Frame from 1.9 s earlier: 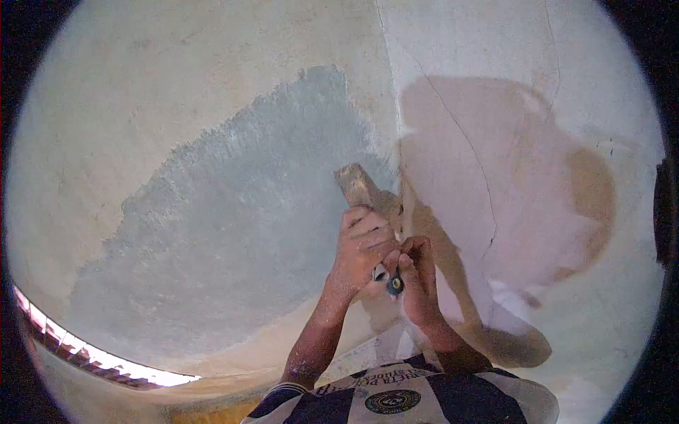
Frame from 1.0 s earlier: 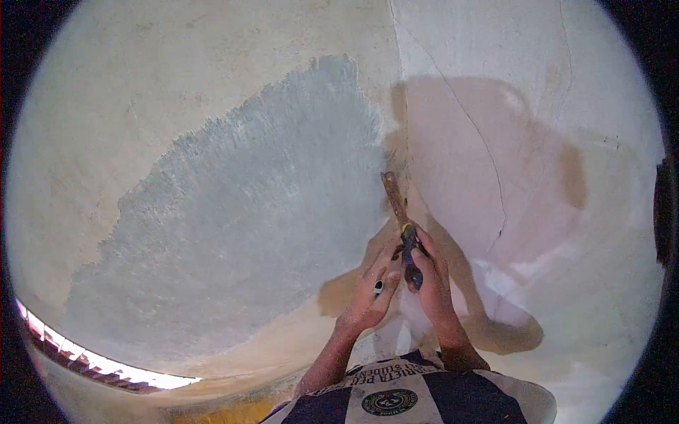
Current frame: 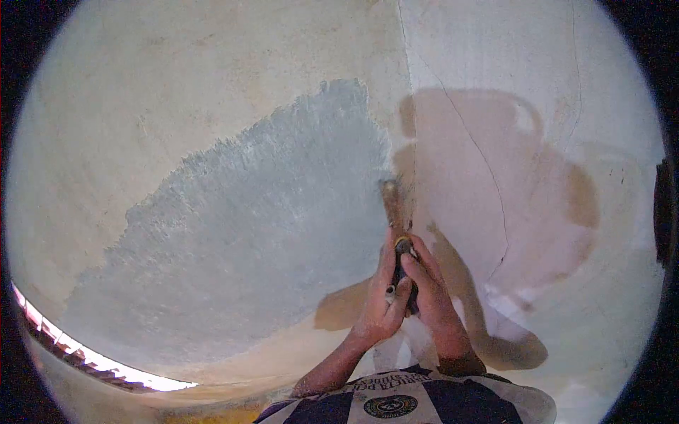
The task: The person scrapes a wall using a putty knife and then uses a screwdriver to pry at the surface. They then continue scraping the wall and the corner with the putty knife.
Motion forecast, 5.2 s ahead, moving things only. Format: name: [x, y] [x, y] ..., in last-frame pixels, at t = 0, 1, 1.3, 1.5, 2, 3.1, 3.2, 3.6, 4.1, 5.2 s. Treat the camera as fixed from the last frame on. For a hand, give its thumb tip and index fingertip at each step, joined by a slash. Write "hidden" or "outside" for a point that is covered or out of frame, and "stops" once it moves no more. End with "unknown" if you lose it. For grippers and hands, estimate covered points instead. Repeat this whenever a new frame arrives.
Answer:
putty knife with black and yellow handle: [401, 241] [384, 236] [383, 234] [385, 225] [384, 241] [398, 241] [400, 240] [404, 209] [400, 205] [405, 191]
scraping tool with white tube handle: [390, 287] [360, 292] [358, 288] [358, 278] [365, 291] [379, 270] [378, 271] [369, 253] [371, 247] [381, 234]
left hand: [408, 277]/[386, 238] [377, 288]/[390, 269] [370, 285]/[388, 277] [370, 275]/[386, 273] [379, 286]/[393, 283] [414, 286]/[418, 252] [411, 284]/[418, 247] [401, 268]/[405, 211] [396, 252]/[405, 195] [411, 225]/[414, 195]
right hand: [406, 255]/[401, 236] [387, 226]/[381, 222] [388, 214]/[375, 225] [390, 203]/[380, 219] [392, 205]/[382, 224] [407, 254]/[393, 239] [408, 259]/[403, 239] [409, 248]/[417, 216] [412, 228]/[412, 209] [417, 219]/[414, 205]

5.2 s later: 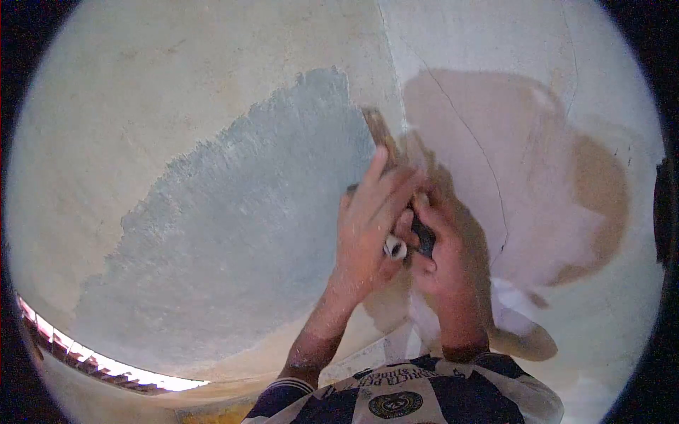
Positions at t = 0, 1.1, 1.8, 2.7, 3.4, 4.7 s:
putty knife with black and yellow handle: [401, 176] [407, 232] [400, 223] [411, 208] [406, 198] [405, 179]
scraping tool with white tube handle: [377, 224] [380, 265] [383, 256] [380, 262] [393, 273] [393, 262]
left hand: [408, 213]/[411, 180] [406, 270]/[408, 225] [413, 261]/[412, 224] [415, 265]/[424, 216] [427, 271]/[437, 212] [442, 266]/[442, 197]
right hand: [416, 206]/[412, 191] [407, 266]/[424, 225] [413, 255]/[415, 244] [421, 237]/[424, 223] [418, 228]/[429, 199] [433, 208]/[437, 188]

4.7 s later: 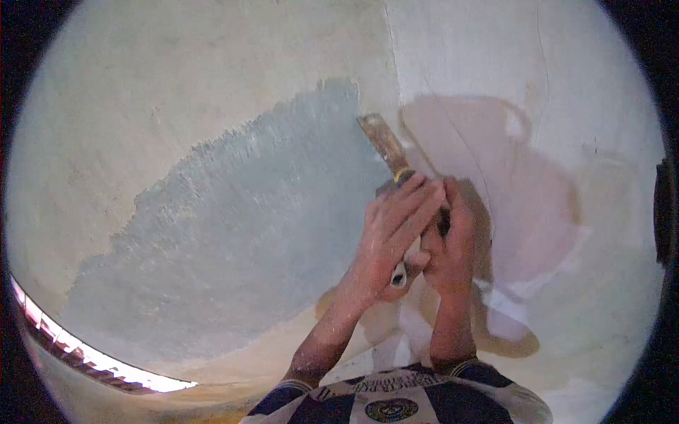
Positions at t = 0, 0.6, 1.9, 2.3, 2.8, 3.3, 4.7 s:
putty knife with black and yellow handle: [404, 176] [402, 174] [404, 188] [404, 186] [406, 190] [404, 192] [397, 187]
scraping tool with white tube handle: [394, 246] [397, 205] [393, 221] [398, 219] [404, 220] [399, 220] [392, 222]
left hand: [436, 250]/[436, 191] [430, 219]/[435, 191] [431, 212]/[426, 208] [432, 211]/[426, 205] [433, 206]/[426, 205] [431, 205]/[426, 209] [421, 201]/[420, 204]
right hand: [428, 202]/[431, 186] [438, 205]/[430, 206] [447, 269]/[450, 262] [462, 246]/[467, 258] [467, 258]/[464, 250] [447, 245]/[443, 243] [447, 242]/[440, 240]

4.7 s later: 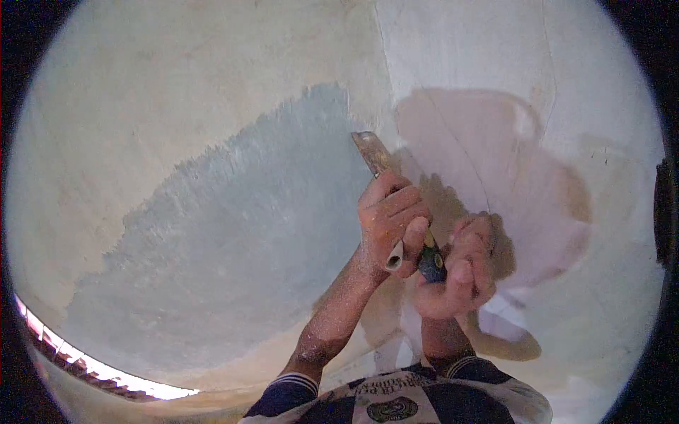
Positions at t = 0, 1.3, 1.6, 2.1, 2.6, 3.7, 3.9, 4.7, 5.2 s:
putty knife with black and yellow handle: [397, 198] [400, 198] [398, 196] [393, 198] [395, 174] [365, 184] [363, 190] [379, 193] [363, 166]
scraping tool with white tube handle: [392, 236] [372, 239] [377, 249] [371, 254] [375, 233] [347, 238] [345, 243] [365, 231] [356, 236]
left hand: [423, 214]/[422, 215] [403, 248]/[404, 194] [414, 265]/[406, 195] [408, 252]/[402, 196] [408, 243]/[406, 186] [377, 227]/[375, 184] [370, 225]/[374, 184] [401, 215]/[404, 184] [395, 229]/[400, 180]
right hand: [451, 258]/[444, 255] [403, 238]/[417, 217] [403, 236]/[409, 216] [400, 233]/[405, 219] [406, 220]/[407, 208] [379, 218]/[386, 209] [373, 219]/[380, 204] [395, 223]/[397, 216] [387, 208]/[392, 198]

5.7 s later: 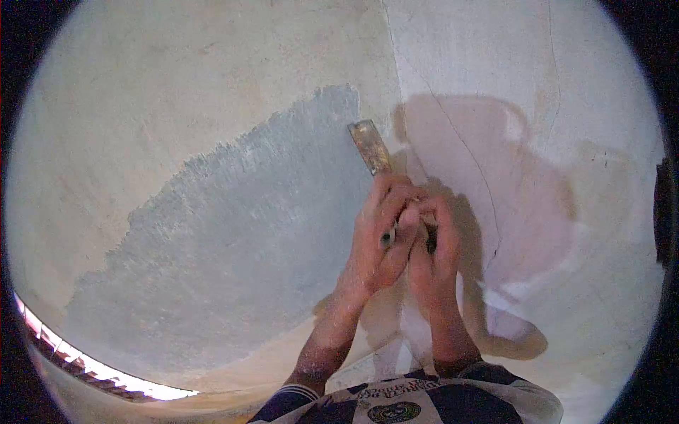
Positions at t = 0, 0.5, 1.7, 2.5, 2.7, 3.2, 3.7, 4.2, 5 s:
putty knife with black and yellow handle: [388, 183] [389, 193] [393, 176] [402, 178] [400, 156] [395, 169] [393, 181] [395, 184] [413, 193]
scraping tool with white tube handle: [386, 229] [385, 225] [395, 207] [408, 211] [409, 195] [396, 202] [398, 211] [398, 217] [398, 231]
left hand: [416, 211]/[421, 192] [404, 195]/[405, 194] [414, 182]/[416, 185] [422, 181]/[423, 183] [423, 183]/[422, 184] [413, 185]/[414, 186] [414, 187]/[416, 190] [416, 189]/[419, 196] [428, 223]/[432, 188]
right hand: [409, 222]/[410, 213] [409, 216]/[407, 215] [421, 212]/[419, 202] [425, 209]/[420, 202] [428, 201]/[426, 192] [422, 211]/[420, 201] [425, 214]/[422, 206] [428, 217]/[424, 210] [423, 236]/[438, 210]

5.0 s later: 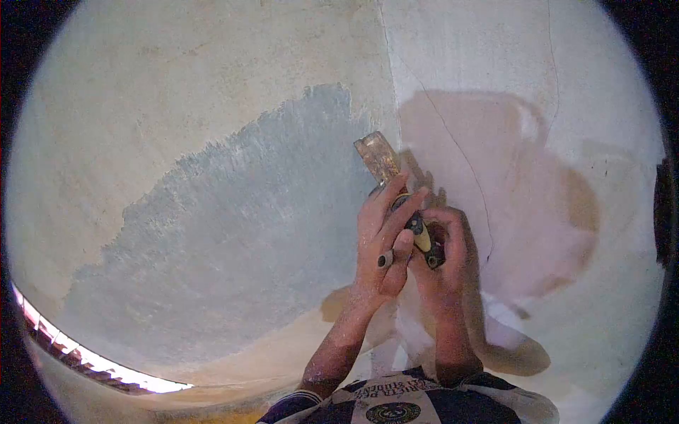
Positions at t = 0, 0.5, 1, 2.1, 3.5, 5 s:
putty knife with black and yellow handle: [399, 198] [403, 202] [393, 200] [414, 170] [398, 181] [394, 164]
scraping tool with white tube handle: [382, 236] [387, 279] [379, 277] [398, 225] [383, 228] [380, 200]
left hand: [412, 230]/[419, 193] [421, 266]/[414, 210] [406, 269]/[404, 210] [432, 219]/[437, 191] [407, 207]/[419, 200] [399, 190]/[415, 181]
right hand: [408, 242]/[426, 216] [410, 241]/[422, 217] [395, 243]/[409, 224] [428, 219]/[434, 210] [410, 231]/[419, 211] [410, 212]/[415, 194]

